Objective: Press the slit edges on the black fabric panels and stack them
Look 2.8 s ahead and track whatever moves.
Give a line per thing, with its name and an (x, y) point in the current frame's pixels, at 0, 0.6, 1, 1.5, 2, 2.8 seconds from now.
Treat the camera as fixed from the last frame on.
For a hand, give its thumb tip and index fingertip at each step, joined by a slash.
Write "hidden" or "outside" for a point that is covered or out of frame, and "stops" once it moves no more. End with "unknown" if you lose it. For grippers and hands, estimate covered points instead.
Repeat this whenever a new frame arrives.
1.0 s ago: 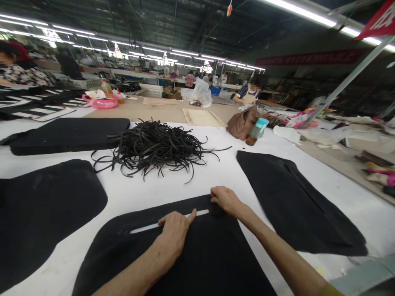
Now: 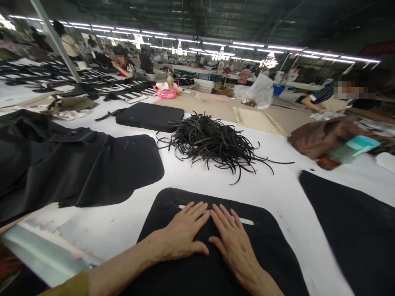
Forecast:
black fabric panel with slit: (213, 251) (208, 251) (216, 249) (216, 245) (215, 247) (225, 259)
left hand: (209, 253)/(211, 213) (175, 240)/(179, 204) (189, 268)/(190, 220) unknown
right hand: (215, 233)/(213, 212) (213, 238)/(214, 212) (191, 202)/(190, 205) (181, 195)/(184, 197) (187, 194)/(185, 195) (256, 226)/(265, 226)

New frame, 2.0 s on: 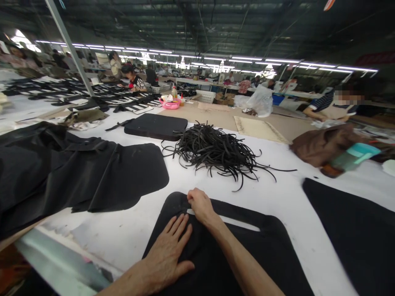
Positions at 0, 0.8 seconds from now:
black fabric panel with slit: (219, 253) (230, 266)
left hand: (194, 270)/(195, 227) (192, 256)/(201, 227)
right hand: (191, 201)/(189, 202) (260, 233)/(269, 234)

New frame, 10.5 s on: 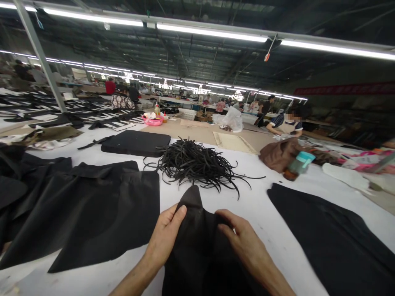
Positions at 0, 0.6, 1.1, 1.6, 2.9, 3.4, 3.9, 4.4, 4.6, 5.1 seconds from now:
black fabric panel with slit: (201, 255) (208, 253) (208, 258) (216, 277) outside outside (193, 286) (186, 294) (187, 295) (191, 291)
left hand: (187, 206)/(194, 212) (170, 203)/(173, 202) (144, 203)/(146, 202) (146, 212)/(150, 218) outside outside (139, 277)/(137, 276) (184, 229)/(179, 234) (182, 237)/(175, 239) (181, 225)/(175, 232)
right hand: (220, 224)/(214, 216) (244, 213)/(249, 227) (283, 216)/(282, 224) (291, 225)/(292, 236) outside unknown

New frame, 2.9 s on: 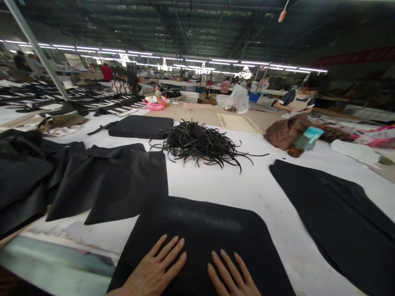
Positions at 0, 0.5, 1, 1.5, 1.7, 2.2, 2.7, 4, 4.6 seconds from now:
black fabric panel with slit: (201, 259) (199, 256) (198, 233) (192, 239) (194, 240) (196, 237) (203, 239) (200, 246) (200, 236)
left hand: (163, 295)/(189, 257) (126, 265)/(152, 248) (154, 227)/(152, 226) (189, 195)/(185, 200) (188, 201)/(182, 204) (187, 192)/(182, 198) (185, 191)/(180, 198) (177, 185)/(170, 189) (166, 185)/(162, 189)

